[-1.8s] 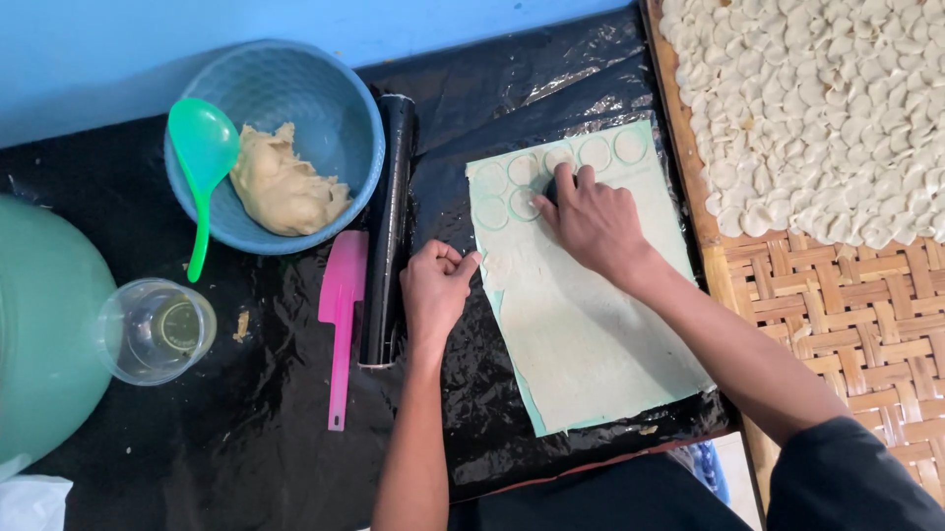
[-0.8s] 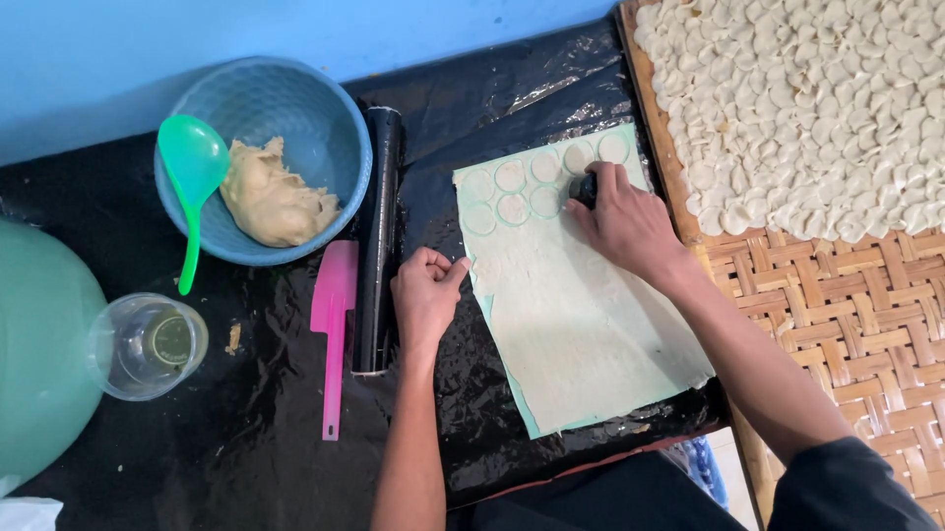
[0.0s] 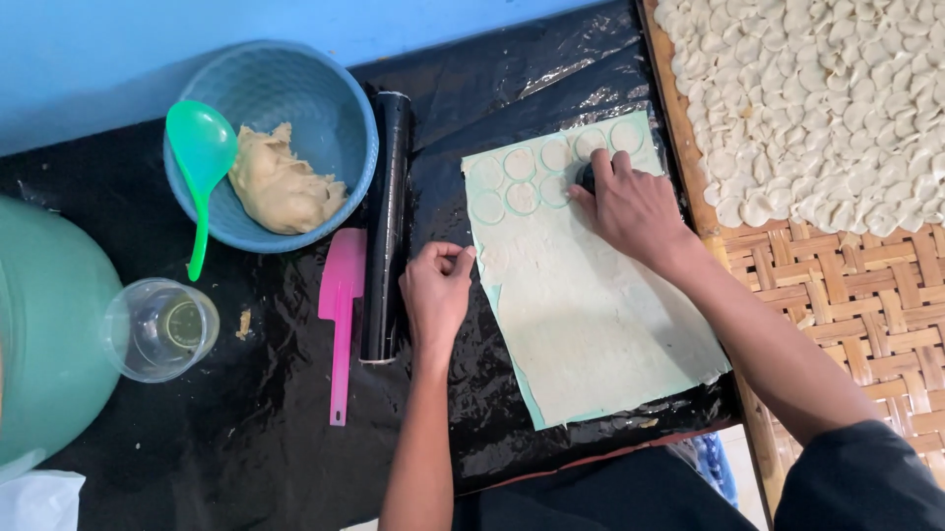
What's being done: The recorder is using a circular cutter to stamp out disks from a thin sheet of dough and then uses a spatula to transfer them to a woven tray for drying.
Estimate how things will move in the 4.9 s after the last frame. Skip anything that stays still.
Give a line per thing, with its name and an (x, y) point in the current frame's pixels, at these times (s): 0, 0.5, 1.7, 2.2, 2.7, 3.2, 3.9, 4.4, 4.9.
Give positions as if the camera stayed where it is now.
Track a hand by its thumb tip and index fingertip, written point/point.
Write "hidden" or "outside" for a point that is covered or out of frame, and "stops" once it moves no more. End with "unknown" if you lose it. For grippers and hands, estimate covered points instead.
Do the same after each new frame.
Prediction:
small black circular cutter: (589, 178) (648, 166) (591, 172) (587, 172) (644, 145) (487, 230) (473, 236) (484, 223) (506, 228)
thin dough sheet on green plastic mat: (586, 270) (590, 268) (546, 269) (547, 271) (542, 269) (555, 268) stops
left hand: (472, 250)/(460, 257) (476, 250)/(479, 259) (431, 248)/(430, 249) (432, 247)/(432, 250) (428, 249)/(427, 251) (444, 246)/(442, 238) stops
right hand: (573, 187)/(607, 162) (639, 168)/(668, 149) (578, 188)/(606, 157) (568, 186)/(598, 161) (632, 152)/(654, 138) (478, 249)/(498, 205) (462, 256)/(477, 218) (471, 243)/(492, 213) (497, 244)/(516, 213)

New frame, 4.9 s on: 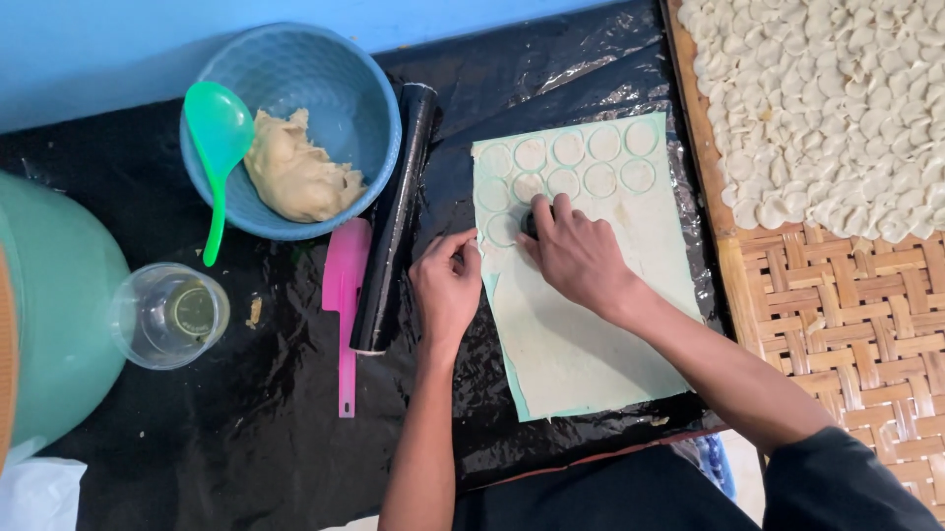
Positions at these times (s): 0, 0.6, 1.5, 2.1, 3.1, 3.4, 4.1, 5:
small black circular cutter: (533, 224) (532, 221) (566, 221) (605, 201) (606, 213) (607, 213) (666, 221) (633, 218)
left hand: (469, 243)/(472, 229) (469, 242)/(470, 230) (469, 248)/(472, 236) (467, 250)/(467, 239) (471, 251)/(471, 243) (473, 246)/(475, 251) (464, 244)/(465, 239) (463, 238)/(465, 235)
right hand: (522, 240)/(544, 209) (519, 235)/(543, 199) (551, 230)/(576, 199) (587, 214)/(617, 186) (591, 218)/(624, 201) (592, 225)/(620, 206) (655, 227)/(688, 197) (615, 224)/(650, 197)

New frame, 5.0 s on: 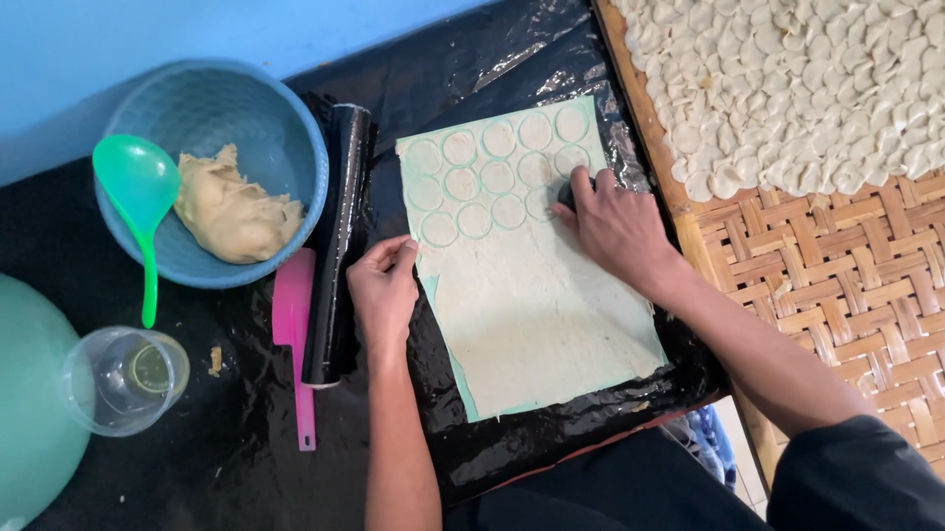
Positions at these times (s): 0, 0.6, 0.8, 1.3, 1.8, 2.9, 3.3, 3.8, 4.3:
small black circular cutter: (571, 195) (624, 129) (602, 120) (479, 232) (455, 245) (495, 237) (491, 240) (490, 238) (524, 226)
thin dough sheet on green plastic mat: (526, 258) (530, 260) (531, 255) (531, 234) stops
right hand: (554, 204)/(585, 171) (622, 126)/(639, 123) (597, 108)/(606, 112) (463, 251)/(490, 215) (443, 263)/(466, 226) (486, 258)/(505, 220) (481, 257)/(499, 219) (480, 252)/(502, 218) (516, 242)/(536, 211)

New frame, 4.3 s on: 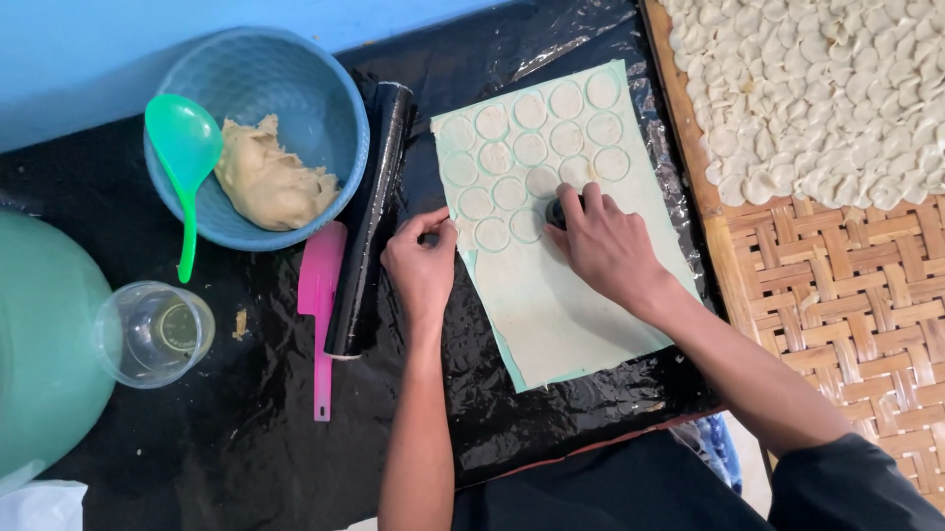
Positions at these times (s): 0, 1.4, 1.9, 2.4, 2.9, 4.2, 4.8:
small black circular cutter: (558, 214) (594, 203) (587, 203) (637, 199) (626, 198) (644, 86) (535, 203)
thin dough sheet on green plastic mat: (565, 224) (563, 226) (561, 227) (565, 234) (563, 230) (577, 211) (562, 181)
left hand: (447, 222)/(442, 209) (447, 224)/(442, 213) (446, 224)/(440, 212) (447, 228)/(440, 216) (447, 226)/(441, 213) (455, 221)/(453, 193) (440, 189)/(440, 165)
right hand: (548, 229)/(572, 199) (582, 220)/(611, 189) (570, 214)/(605, 193) (621, 210)/(653, 185) (605, 198)/(648, 196) (651, 61)/(650, 84) (516, 221)/(543, 189)

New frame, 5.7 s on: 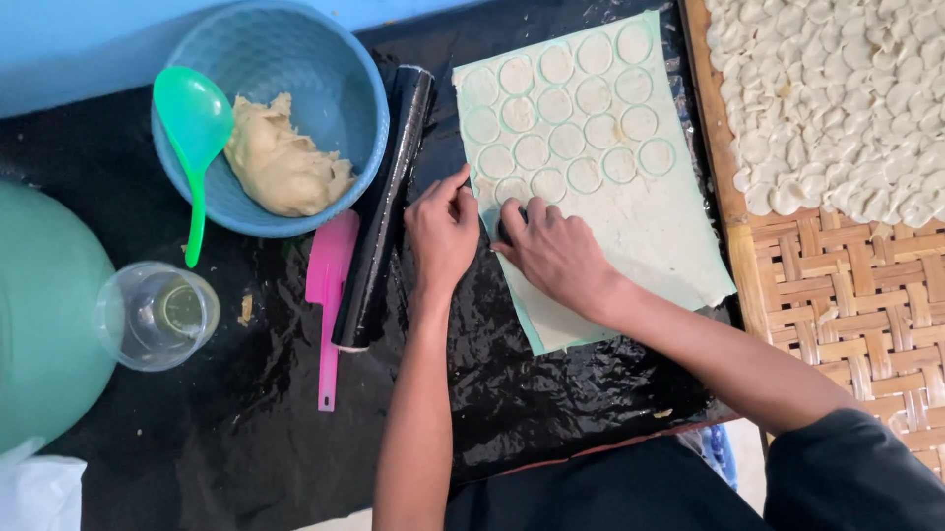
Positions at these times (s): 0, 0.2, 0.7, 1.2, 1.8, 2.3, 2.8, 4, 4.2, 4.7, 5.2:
small black circular cutter: (508, 229) (509, 228) (549, 223) (546, 220) (592, 214) (584, 211) (584, 210) (621, 201) (620, 202) (670, 199) (661, 197)
right hand: (497, 248)/(519, 207) (495, 248)/(523, 208) (534, 240)/(561, 207) (528, 232)/(563, 198) (576, 228)/(609, 197) (563, 221)/(599, 193) (561, 220)/(601, 189) (599, 211)/(639, 187) (596, 210)/(638, 192) (652, 211)/(687, 179) (638, 204)/(680, 194)

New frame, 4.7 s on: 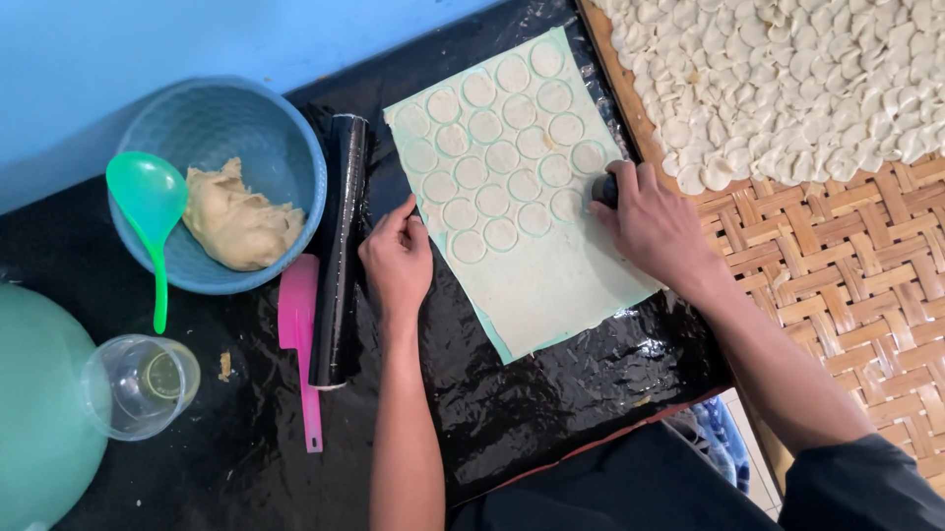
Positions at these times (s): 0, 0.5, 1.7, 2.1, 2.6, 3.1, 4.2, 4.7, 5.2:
small black circular cutter: (605, 190) (598, 189) (467, 280) (467, 281) (506, 269) (503, 266) (693, 282) (701, 287) (565, 248)
thin dough sheet on green plastic mat: (532, 193) (533, 192) (515, 192) (518, 193) (519, 195) (522, 193) (538, 204) (533, 191) (501, 156)
left hand: (414, 218)/(413, 195) (410, 217)/(409, 195) (401, 221)/(401, 198) (403, 222)/(404, 200) (403, 220)/(403, 199) (405, 220)/(405, 199) (516, 384)/(487, 394) (503, 365)/(481, 374) (476, 322)/(460, 339)
right hand: (590, 204)/(618, 169) (578, 200)/(616, 184) (454, 296)/(473, 256) (459, 305)/(468, 265) (496, 288)/(510, 249) (489, 280)/(513, 241) (677, 287)/(692, 266) (689, 280)/(699, 278) (555, 252)/(581, 222)

